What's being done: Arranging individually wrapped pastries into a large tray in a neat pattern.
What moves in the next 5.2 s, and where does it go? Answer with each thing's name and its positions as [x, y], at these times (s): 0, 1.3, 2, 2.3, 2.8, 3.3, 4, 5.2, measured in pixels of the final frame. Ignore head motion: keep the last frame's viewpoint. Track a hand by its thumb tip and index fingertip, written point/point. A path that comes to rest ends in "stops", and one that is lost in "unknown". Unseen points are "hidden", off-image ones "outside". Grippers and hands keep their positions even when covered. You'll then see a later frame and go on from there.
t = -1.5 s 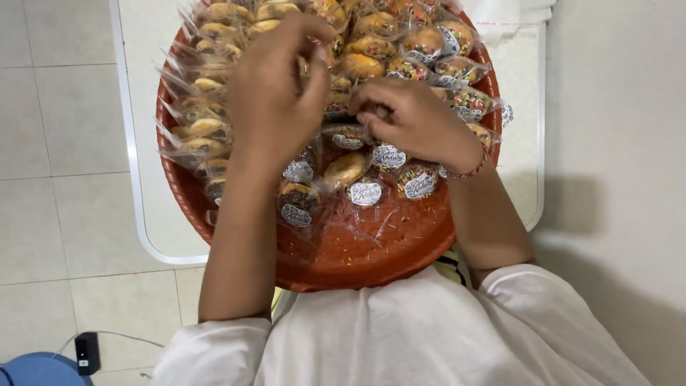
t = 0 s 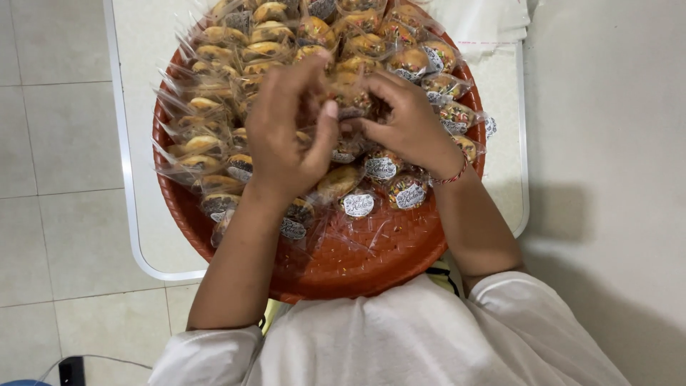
wrapped sprinkle pastry with label: [347, 101] [311, 80] [348, 90] [355, 89] [349, 99] [345, 100] [342, 107] [346, 131]
left hand: [326, 99]/[322, 62] [310, 83]/[294, 62] [343, 95]/[340, 76] [343, 93]/[340, 63] [332, 79]/[340, 78] [338, 84]/[342, 79] [319, 74]/[335, 75] [354, 115]/[344, 105]
right hand: [350, 120]/[345, 82] [369, 98]/[362, 88] [358, 125]/[357, 50] [353, 111]/[355, 76] [350, 124]/[346, 80] [343, 110]/[346, 66] [377, 91]/[354, 83] [359, 121]/[356, 112]

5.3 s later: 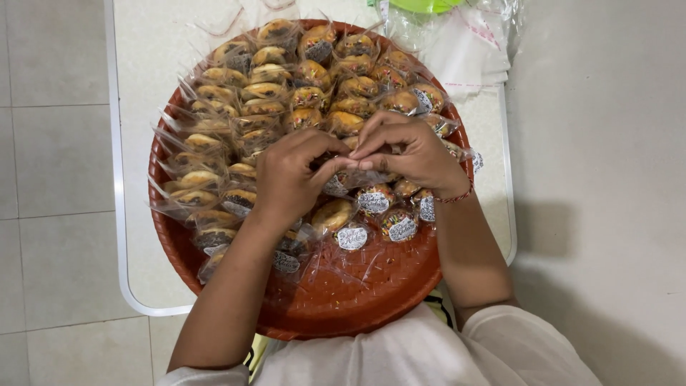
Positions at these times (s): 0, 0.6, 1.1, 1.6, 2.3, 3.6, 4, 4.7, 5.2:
wrapped sprinkle pastry with label: [345, 172] [347, 173] [342, 184] [347, 186] [342, 194] [347, 181] [348, 181] [281, 141] [315, 144]
left hand: [352, 160]/[344, 152] [349, 155]/[342, 158] [352, 163]/[346, 165] [349, 163]/[355, 164] [352, 170]/[348, 179] [344, 156]/[349, 161] [343, 156]/[348, 167] [230, 119]/[248, 122] [272, 115]/[289, 114]
right hand: [359, 164]/[355, 157] [410, 114]/[411, 115] [356, 171]/[354, 160] [360, 153]/[363, 149] [352, 179]/[357, 174] [354, 166]/[356, 160] [360, 160]/[361, 162] [384, 153]/[389, 155] [343, 206]/[357, 208]

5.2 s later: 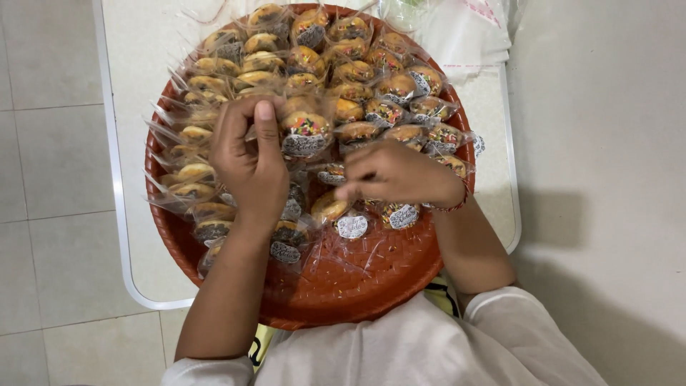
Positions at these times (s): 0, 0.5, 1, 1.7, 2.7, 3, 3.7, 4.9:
wrapped sprinkle pastry with label: [305, 132] [338, 139] [345, 137] [355, 137] [352, 140] [345, 124] [343, 119] [330, 140]
left hand: [259, 102]/[278, 101] [311, 128]/[302, 105] [325, 128]/[317, 126] [347, 141]/[316, 85] [349, 149]/[344, 111] [348, 144]/[334, 92] [335, 130]/[327, 102] [274, 156]/[292, 93]
right hand: [339, 195]/[353, 197] [357, 128]/[360, 114] [368, 111]/[370, 113] [381, 102]/[388, 106] [374, 134]/[360, 114] [355, 157]/[351, 102] [351, 130]/[351, 97] [342, 157]/[339, 137]

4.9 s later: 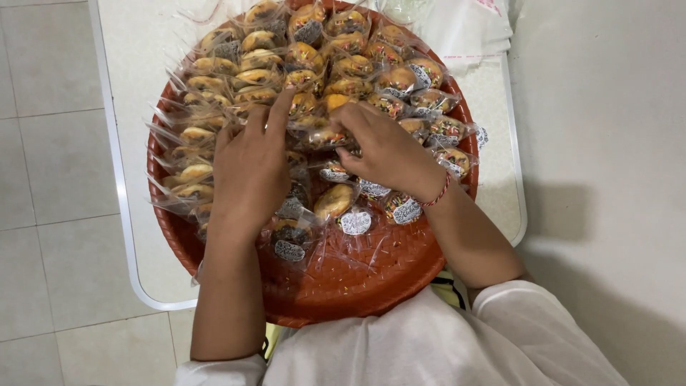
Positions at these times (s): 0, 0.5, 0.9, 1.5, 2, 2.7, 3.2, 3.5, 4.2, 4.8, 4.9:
wrapped sprinkle pastry with label: [327, 136] [307, 129] stops
wrapped sprinkle pastry with label: [383, 54] [383, 54] [383, 54] [383, 54] [427, 44] [341, 151] [347, 161] [357, 160] stops
left hand: [272, 155]/[287, 90] [316, 129]/[304, 97] [358, 134]/[344, 135] [342, 127]/[332, 125] [350, 129]/[343, 119] [313, 125]/[335, 111] [332, 133]/[352, 137] [351, 146]/[354, 144] [349, 150]/[352, 145] [355, 153]/[355, 148] [354, 153]/[354, 150]
right hand: [341, 153]/[337, 133] [351, 115]/[344, 106] [441, 50]/[442, 34] [418, 56]/[417, 53] [485, 47]/[483, 36] [377, 114]/[373, 114] [390, 89]/[370, 93] [353, 133]/[350, 135] [361, 144]/[359, 139] [362, 151]/[358, 144] [365, 149]/[362, 144]

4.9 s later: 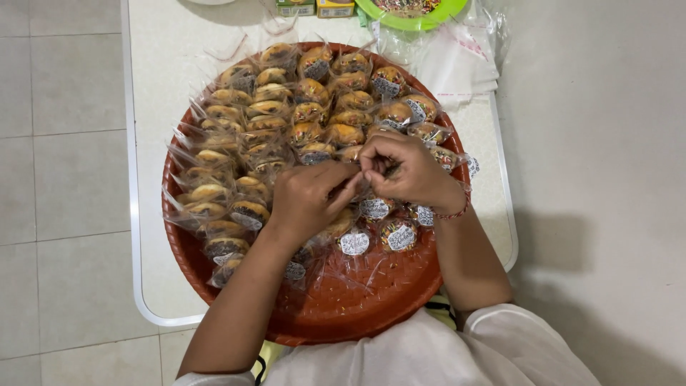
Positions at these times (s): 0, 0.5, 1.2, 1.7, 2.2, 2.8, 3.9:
wrapped sprinkle pastry with label: [359, 188] [366, 187] [361, 184] [364, 185] [360, 186] [356, 183] [300, 151]
left hand: [357, 178]/[357, 175] [356, 178]/[359, 177] [353, 178]/[354, 177] [353, 176]/[354, 175] [354, 173]/[353, 172] [351, 170]/[352, 166] [257, 134]/[276, 125]
right hand: [367, 174]/[365, 170] [378, 167]/[381, 165] [364, 188]/[358, 169] [371, 167]/[359, 165] [361, 174]/[358, 166] [357, 163]/[357, 158] [421, 139]/[417, 140]

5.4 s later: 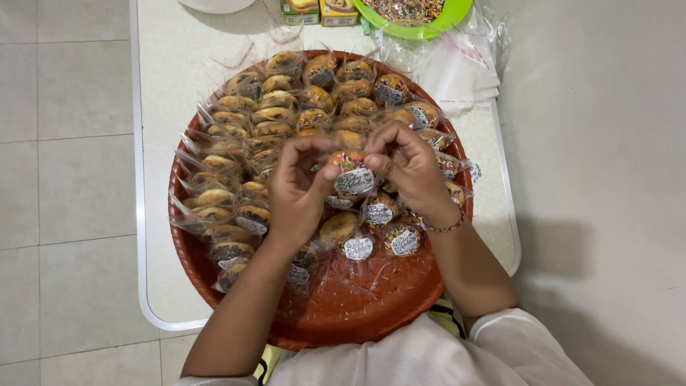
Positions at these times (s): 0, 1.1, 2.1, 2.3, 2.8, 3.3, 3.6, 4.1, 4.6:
wrapped sprinkle pastry with label: [349, 172] [376, 156] [345, 148] [348, 155] [356, 165] [350, 156] [346, 144] [350, 160] [375, 113]
left hand: [339, 163]/[330, 145] [343, 162]/[303, 141] [330, 163]/[341, 144] [332, 168]/[343, 154] [344, 176]/[354, 157] [338, 173]/[344, 141] [331, 164]/[330, 123] [346, 173]/[336, 157] [353, 166]/[317, 136]
right hand: [367, 158]/[373, 154] [404, 126]/[411, 128] [401, 130]/[403, 126] [401, 159]/[376, 145] [371, 168]/[365, 148] [363, 174]/[360, 136] [352, 164]/[352, 121] [359, 168]/[357, 142] [399, 122]/[403, 99]

